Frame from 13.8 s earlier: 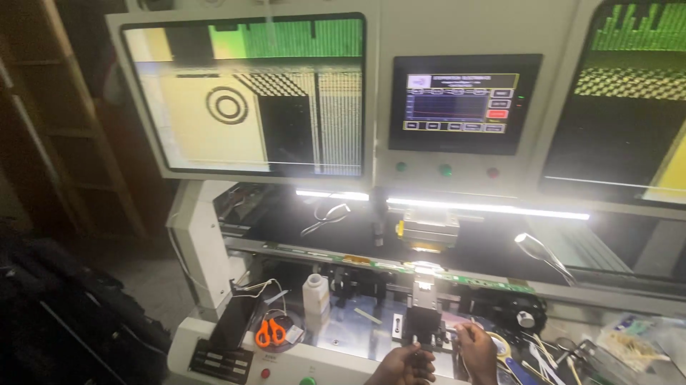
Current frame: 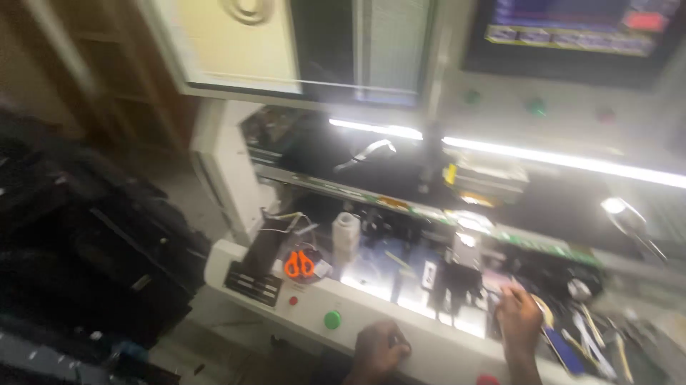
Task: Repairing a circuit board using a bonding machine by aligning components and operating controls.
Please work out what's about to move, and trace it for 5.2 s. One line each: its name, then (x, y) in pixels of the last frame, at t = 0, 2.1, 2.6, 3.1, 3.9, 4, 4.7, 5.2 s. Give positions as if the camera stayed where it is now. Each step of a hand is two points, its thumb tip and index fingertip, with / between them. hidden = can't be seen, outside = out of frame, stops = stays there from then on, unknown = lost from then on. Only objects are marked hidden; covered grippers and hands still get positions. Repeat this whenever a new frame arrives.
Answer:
black micrometer alignment stage: (461, 284) (457, 265) stops
right hand: (505, 290)/(499, 290) (551, 183)/(539, 187) (545, 190)/(535, 194) (539, 191)/(526, 194) stops

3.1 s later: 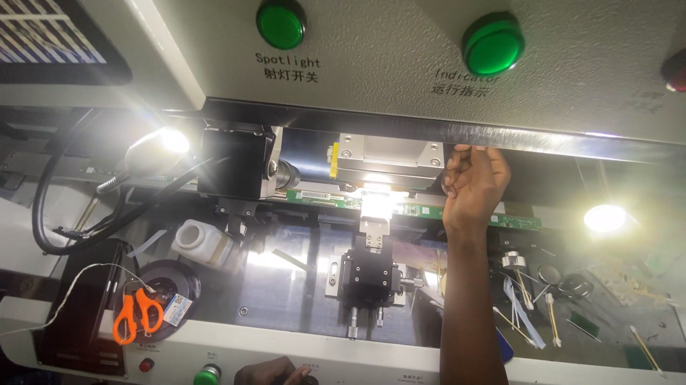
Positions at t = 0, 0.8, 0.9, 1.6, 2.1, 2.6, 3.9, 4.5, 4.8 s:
left hand: (306, 363)/outside (304, 366)/outside (303, 366)/outside (302, 366)/outside (302, 364)/outside (302, 364)/outside outside stops

